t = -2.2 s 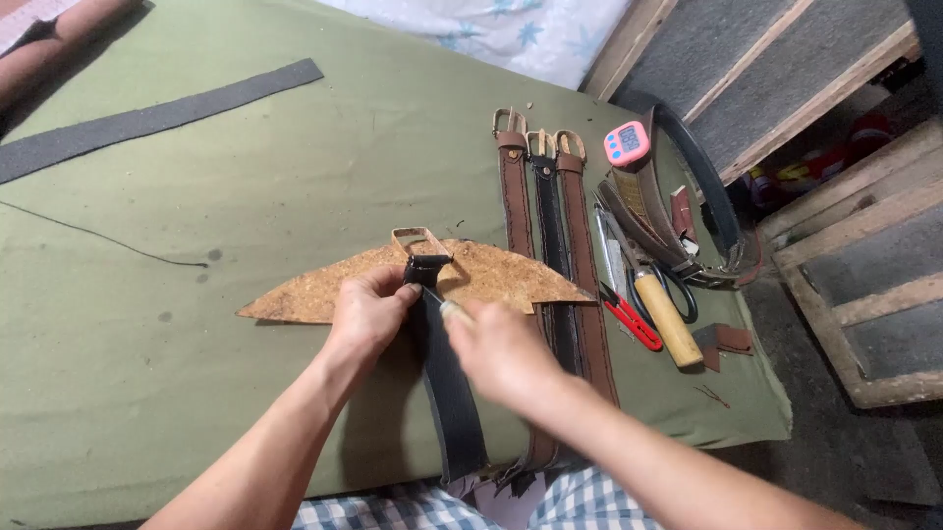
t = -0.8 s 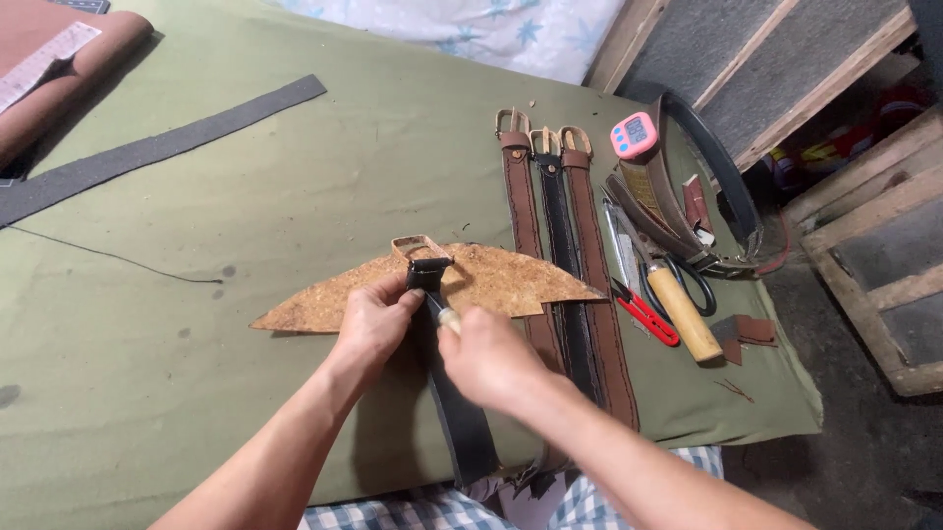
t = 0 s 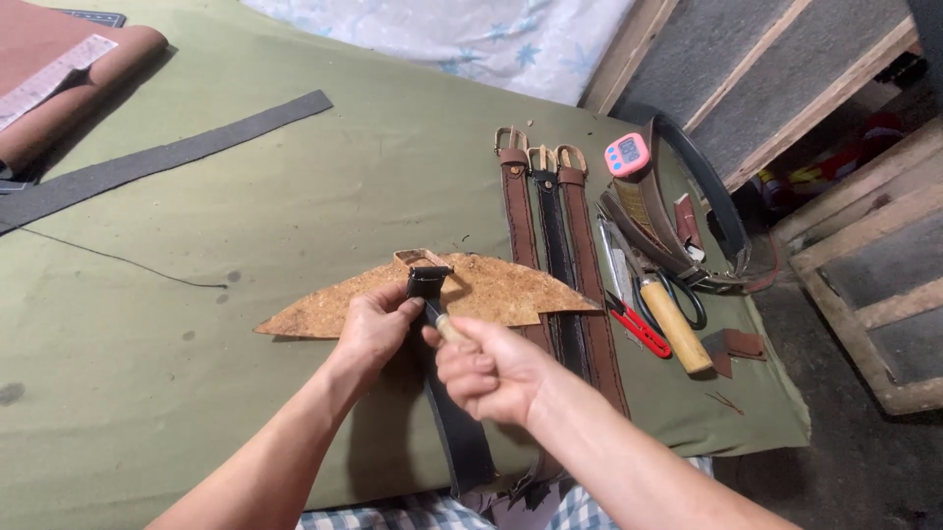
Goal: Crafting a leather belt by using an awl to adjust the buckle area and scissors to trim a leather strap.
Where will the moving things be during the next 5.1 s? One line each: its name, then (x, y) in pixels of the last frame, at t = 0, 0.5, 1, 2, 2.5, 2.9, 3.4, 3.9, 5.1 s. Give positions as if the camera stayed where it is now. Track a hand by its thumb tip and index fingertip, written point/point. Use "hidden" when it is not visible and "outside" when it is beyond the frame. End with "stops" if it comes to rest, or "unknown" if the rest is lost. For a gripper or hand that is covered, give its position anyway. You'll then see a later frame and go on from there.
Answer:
wooden-handled awl: (448, 328) (447, 323) (445, 322) (450, 327) (430, 321) stops
right hand: (451, 319)/(433, 334) (449, 314)/(451, 327) (445, 311)/(451, 328) (446, 333)/(461, 328) (427, 320)/(430, 347) (422, 336)/(441, 356) (430, 322)/(419, 338) (428, 313)/(419, 331) (424, 336)/(440, 355)

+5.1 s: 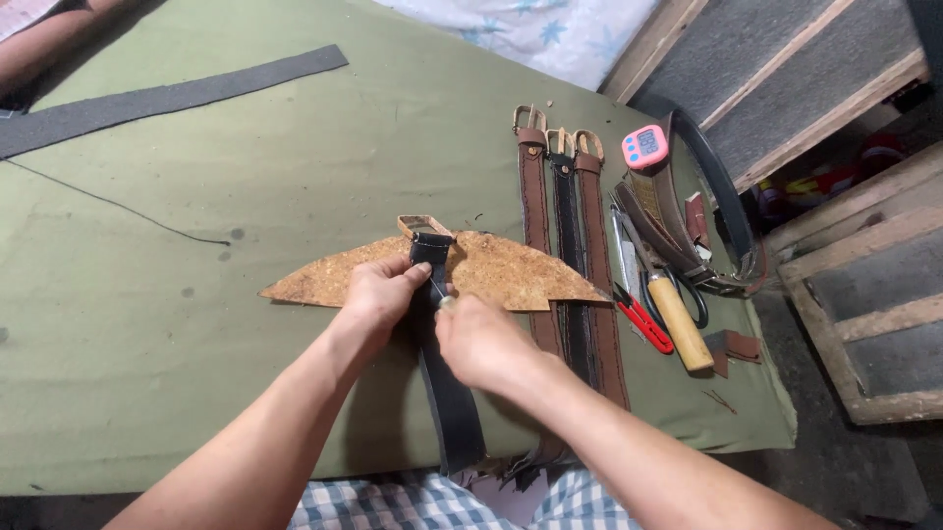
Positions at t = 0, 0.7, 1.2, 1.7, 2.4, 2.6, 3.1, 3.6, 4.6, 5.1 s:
left hand: (445, 267)/(450, 267) (426, 277)/(427, 277) (438, 287)/(438, 271) (429, 273)/(438, 263) stops
right hand: (437, 312)/(450, 333) (461, 286)/(473, 299) (458, 316)/(465, 306) (458, 290)/(459, 300) (446, 286)/(448, 300) (432, 306)/(452, 314) (443, 290)/(431, 306) (432, 307)/(437, 322) (427, 321)/(448, 333) (444, 284)/(429, 310)

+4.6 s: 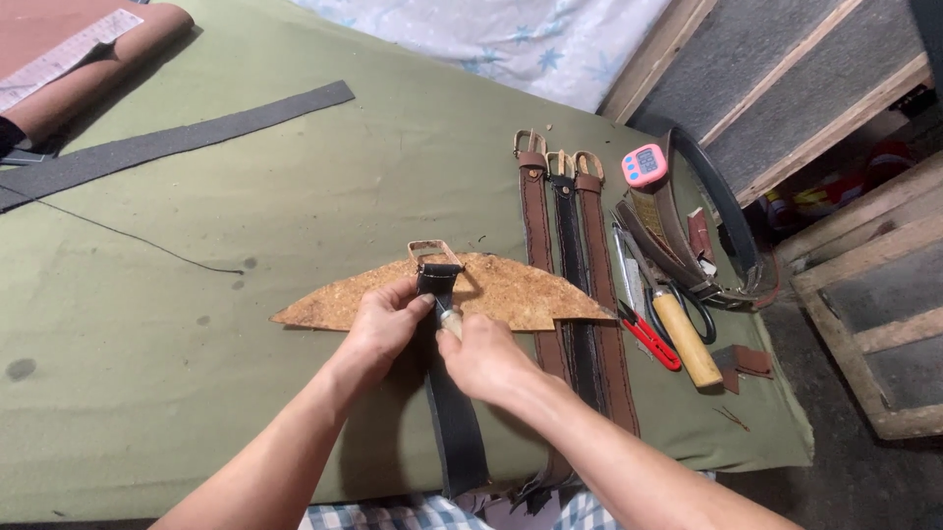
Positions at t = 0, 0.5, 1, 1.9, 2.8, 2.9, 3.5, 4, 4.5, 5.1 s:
wooden-handled awl: (451, 321) (450, 323) (450, 322) (443, 332) (450, 321) (450, 321) (446, 323) (450, 313) (449, 329) (412, 345)
right hand: (430, 343)/(453, 354) (447, 305)/(432, 332) (444, 328)/(443, 356) (438, 330)/(441, 349) (447, 344)/(457, 361) (444, 338)/(467, 343) (453, 327)/(443, 347) (450, 321)/(447, 342) (461, 299)/(431, 338) (543, 360)/(543, 345)

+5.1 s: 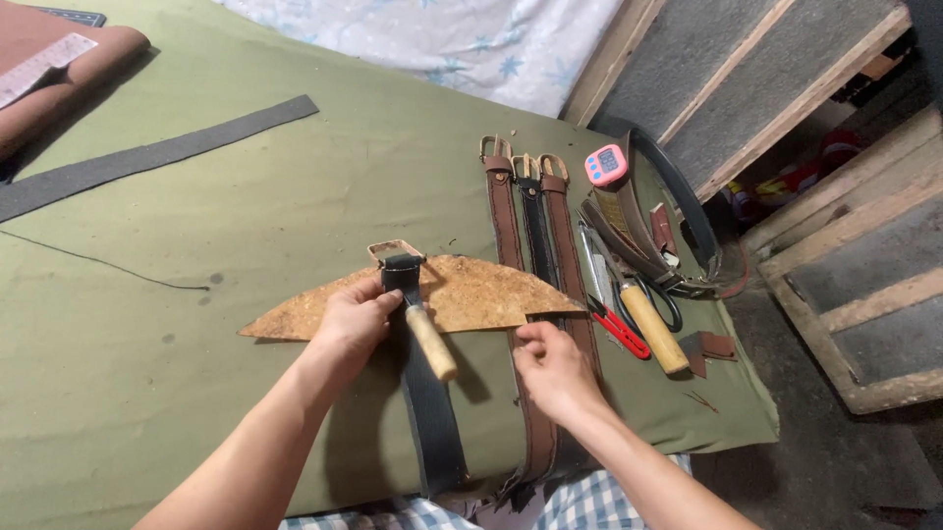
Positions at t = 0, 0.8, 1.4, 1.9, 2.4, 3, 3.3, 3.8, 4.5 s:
black leather belt with gold buckle: (424, 386) (419, 392) (400, 400) stops
curved cork board: (441, 296) (431, 296) (407, 302) stops
left hand: (408, 293)/(412, 283) (402, 295)/(404, 280) (366, 303)/(371, 293) (366, 303)/(369, 290) (370, 304)/(372, 290) (359, 308)/(363, 297) (368, 306)/(371, 292) (373, 302)/(376, 289) (373, 303)/(378, 292)
right hand: (519, 355)/(518, 340) (529, 304)/(538, 295) (583, 329)/(572, 316) (561, 327)/(574, 315) (568, 319)/(583, 309) (566, 311)/(579, 300) (570, 321)/(570, 310) (535, 295)/(548, 290) (538, 296)/(552, 285)

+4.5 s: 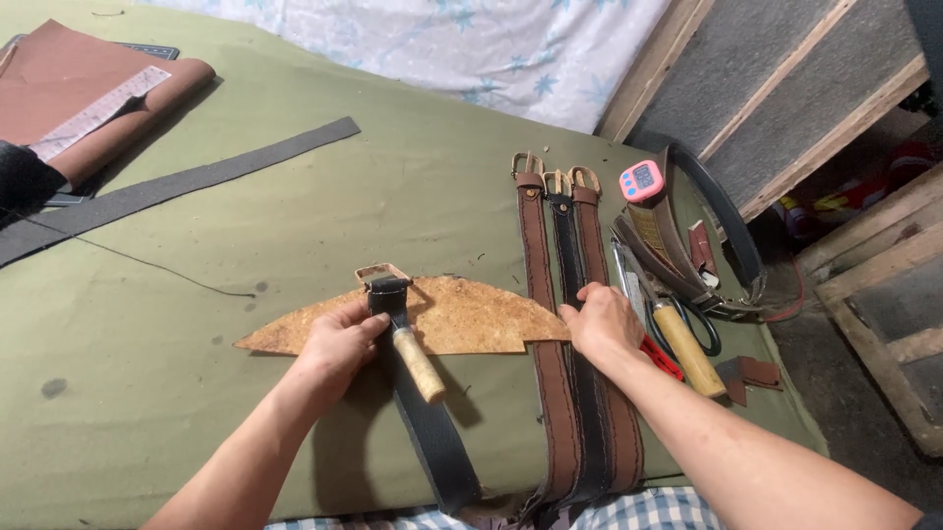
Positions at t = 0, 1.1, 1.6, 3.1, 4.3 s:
right hand: (564, 314)/(580, 304) (567, 314)/(570, 315) (568, 309)/(570, 316) (573, 301)/(554, 274) (545, 297)/(557, 285)

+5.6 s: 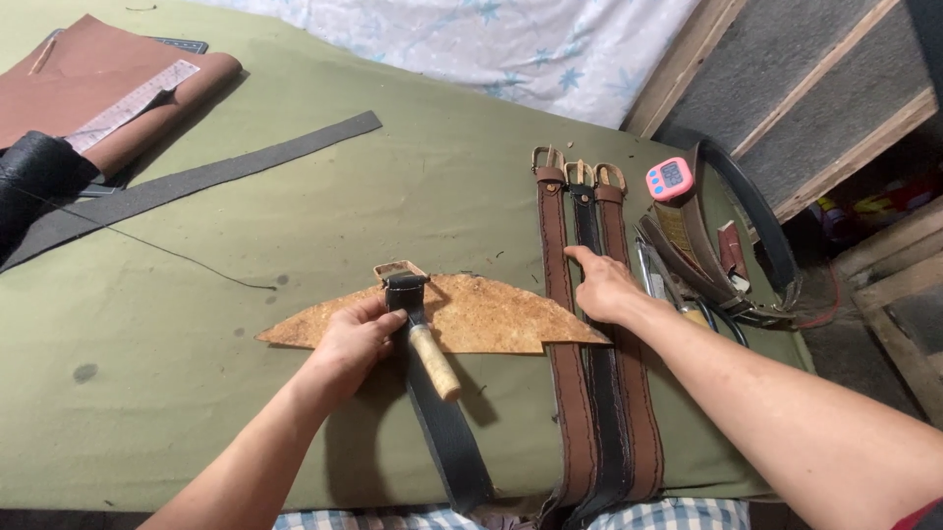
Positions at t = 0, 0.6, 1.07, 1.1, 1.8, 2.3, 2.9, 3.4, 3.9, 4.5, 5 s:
right hand: (585, 291)/(562, 255) (582, 293)/(572, 264) (582, 281)/(595, 267) (581, 283)/(597, 274) (580, 281)/(587, 288) (584, 273)/(581, 284) (594, 259)/(594, 263) (607, 270)/(605, 255) (603, 274)/(606, 241) (584, 284)/(576, 256) (503, 306)/(489, 289)

